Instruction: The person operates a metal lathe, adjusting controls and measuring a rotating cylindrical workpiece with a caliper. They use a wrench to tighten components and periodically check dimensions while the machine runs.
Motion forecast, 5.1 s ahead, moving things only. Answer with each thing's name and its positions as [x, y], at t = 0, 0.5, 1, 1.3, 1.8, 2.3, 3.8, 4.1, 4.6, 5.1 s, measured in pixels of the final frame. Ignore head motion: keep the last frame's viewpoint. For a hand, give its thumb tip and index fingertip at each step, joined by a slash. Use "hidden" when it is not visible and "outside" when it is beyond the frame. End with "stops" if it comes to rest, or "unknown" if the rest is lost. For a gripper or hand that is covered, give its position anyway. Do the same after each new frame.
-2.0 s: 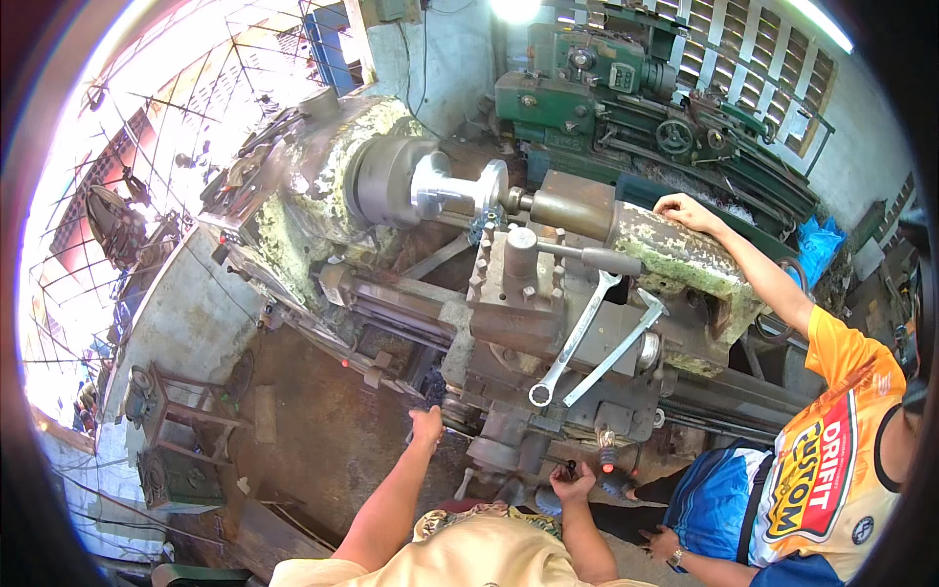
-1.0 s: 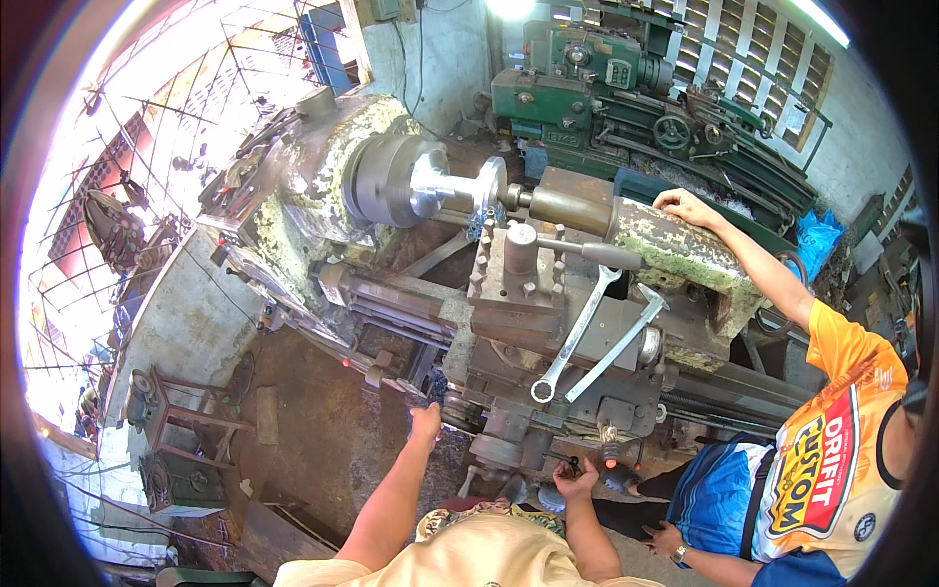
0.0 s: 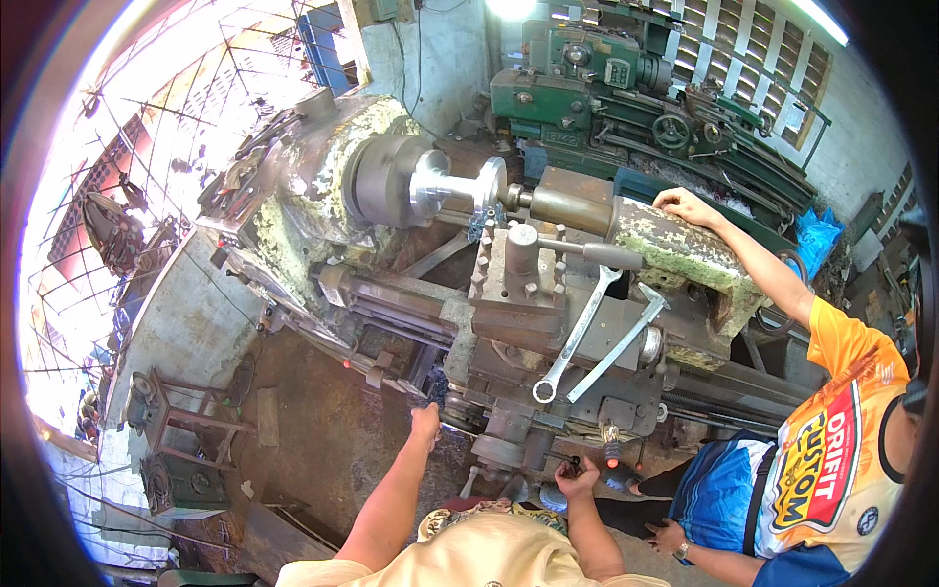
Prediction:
lathe carriage handwheel: [452, 418] [454, 420] [455, 424] [454, 423] [454, 424] [452, 421] [449, 434] [442, 434] [457, 425] [457, 425]
left hand: [436, 404]/[437, 414] [437, 404]/[427, 411] [436, 406]/[427, 411] [437, 408]/[431, 411] [435, 407]/[427, 409] [426, 404]/[412, 416] [495, 459]/[497, 461] [472, 495]/[475, 483] [454, 425]/[448, 413] [574, 384]/[574, 395]
right hand: [587, 458]/[575, 461] [596, 452]/[595, 452] [620, 435]/[620, 441] [608, 432]/[613, 437] [608, 432]/[612, 437] [609, 430]/[613, 438] [624, 440]/[625, 440] [659, 451]/[657, 456] [649, 454]/[658, 457] [667, 466]/[671, 461]

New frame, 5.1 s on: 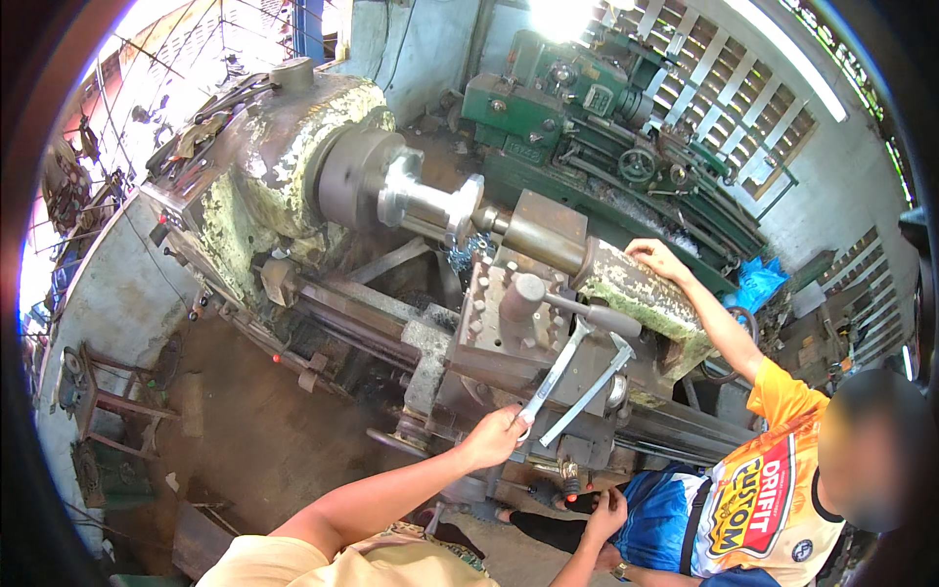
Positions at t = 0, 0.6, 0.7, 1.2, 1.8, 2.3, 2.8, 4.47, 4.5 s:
silver combination wrench: [555, 377] [438, 384] [406, 370] [423, 328] [428, 321] [430, 310] [434, 310] [386, 320] [385, 319]
tangle of blue metal shavings: [468, 252] [468, 252] [468, 252] [468, 252] [471, 247] [469, 240] [473, 239] [383, 260] [381, 256]
left hand: [530, 420]/[527, 430] [365, 487]/[366, 475] [357, 471]/[356, 457] [285, 417]/[286, 392] [295, 429]/[295, 413] [284, 447]/[284, 436] [283, 451]/[281, 442] [284, 451]/[283, 453] [284, 450]/[283, 453]
right hand: [606, 493]/[609, 489] [365, 454]/[408, 445] [348, 428]/[394, 406] [397, 353]/[406, 337] [407, 345]/[428, 326] [411, 336]/[427, 316] [418, 337]/[434, 314] [385, 341]/[396, 329] [382, 338]/[396, 323]

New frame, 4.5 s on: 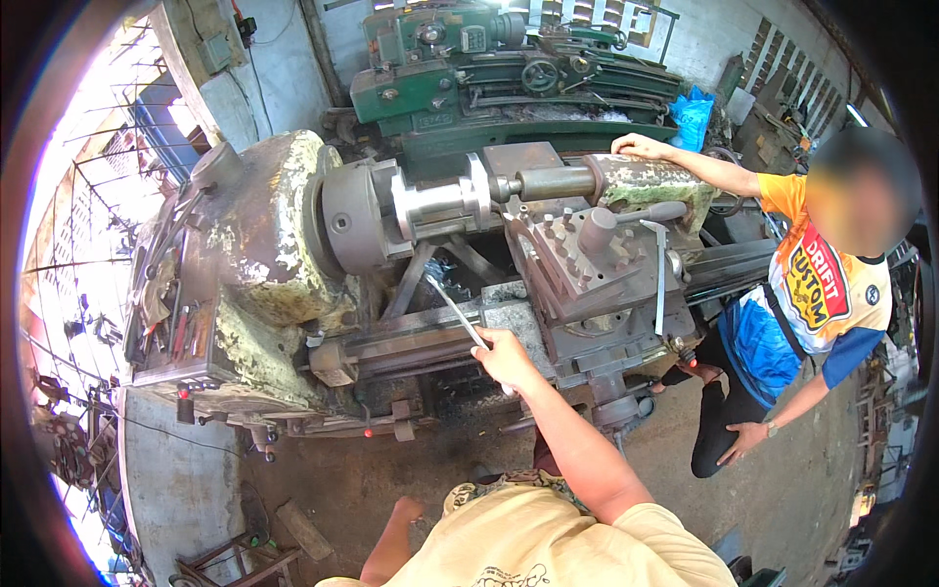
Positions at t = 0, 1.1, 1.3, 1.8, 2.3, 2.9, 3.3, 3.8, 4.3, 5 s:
silver combination wrench: [468, 326] [499, 364] [494, 366] [672, 347] [627, 297] [584, 197] stops
steel vernier caliper: [662, 277] [662, 277] [662, 277] [662, 277] [662, 277] [662, 277] [672, 271] [659, 165] [476, 96] [462, 103]
tangle of blue metal shavings: [436, 273] [402, 301] [402, 301] hidden hidden hidden hidden hidden hidden hidden
left hand: [424, 506]/[424, 509] [423, 506]/[423, 510] [422, 495]/[422, 501] [425, 512]/[425, 516] [413, 467]/[413, 466] [427, 417]/[419, 402] [447, 358]/[445, 335] [425, 186]/[425, 171] [447, 98]/[448, 100] [433, 106]/[428, 85]
right hand: [473, 344]/[473, 324] [517, 385]/[504, 378] [513, 395]/[505, 376] [645, 387]/[667, 370] [623, 315]/[627, 299] [679, 298]/[686, 296] [678, 309]/[682, 306] [684, 199]/[694, 199] [499, 109]/[506, 99] [474, 118]/[481, 99]

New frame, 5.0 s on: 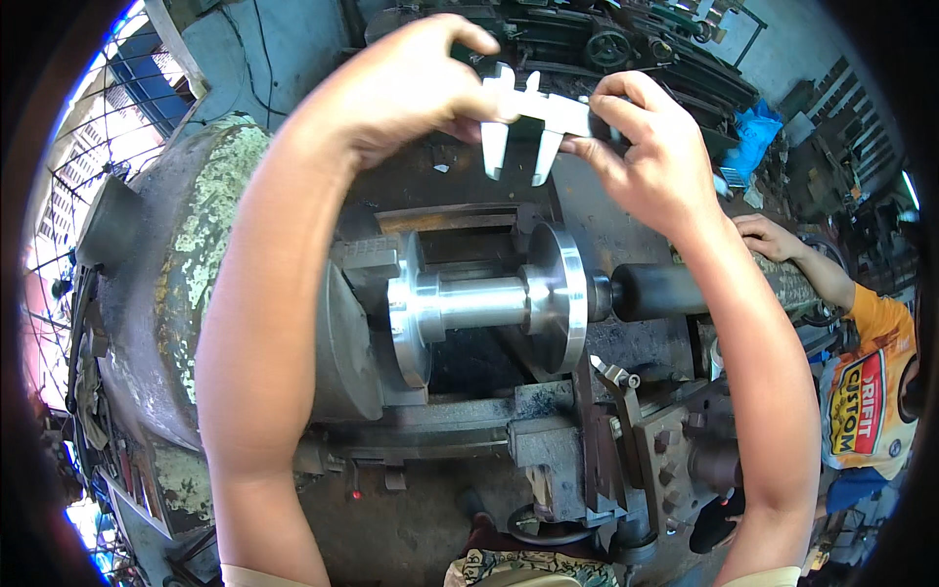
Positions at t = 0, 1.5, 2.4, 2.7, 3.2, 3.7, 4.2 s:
steel vernier caliper: [569, 116] [519, 179] stops
left hand: [503, 111]/[493, 51] [361, 206]/[366, 186] [360, 206]/[368, 181] [359, 201]/[364, 179] [361, 200]/[368, 179] [364, 207]/[367, 180] [367, 208]/[374, 185]
right hand: [580, 146]/[601, 111] [606, 190]/[606, 175] [598, 198]/[607, 180] [599, 197]/[608, 179] [599, 199]/[611, 180] stops

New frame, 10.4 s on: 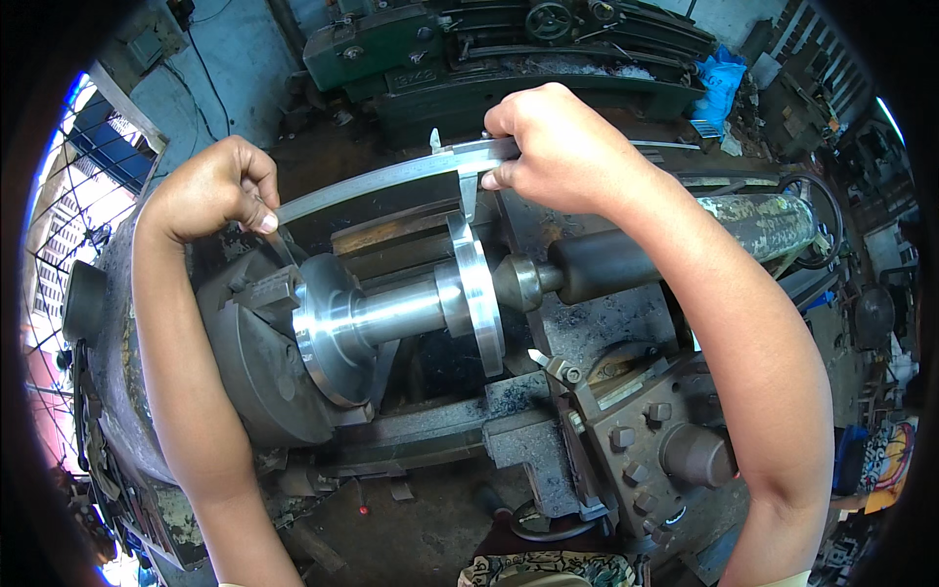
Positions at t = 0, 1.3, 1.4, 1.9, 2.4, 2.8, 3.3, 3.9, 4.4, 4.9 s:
steel vernier caliper: [418, 169] [812, 328] [784, 523] outside [726, 389] [730, 371] [715, 379] [716, 408] stops
lathe carriage handwheel: [552, 524] [552, 524] [552, 524] [552, 524] [552, 524] [552, 524] [555, 514] [548, 511] [545, 497] [549, 509]
left hand: [268, 227]/[268, 213] [163, 142]/outside outside/[727, 299] outside/[642, 583] [548, 558]/[539, 560] [574, 513]/[570, 508] [591, 499]/[589, 488] [517, 515]/[514, 521] [571, 487]/[573, 490] [590, 516]/[591, 499]

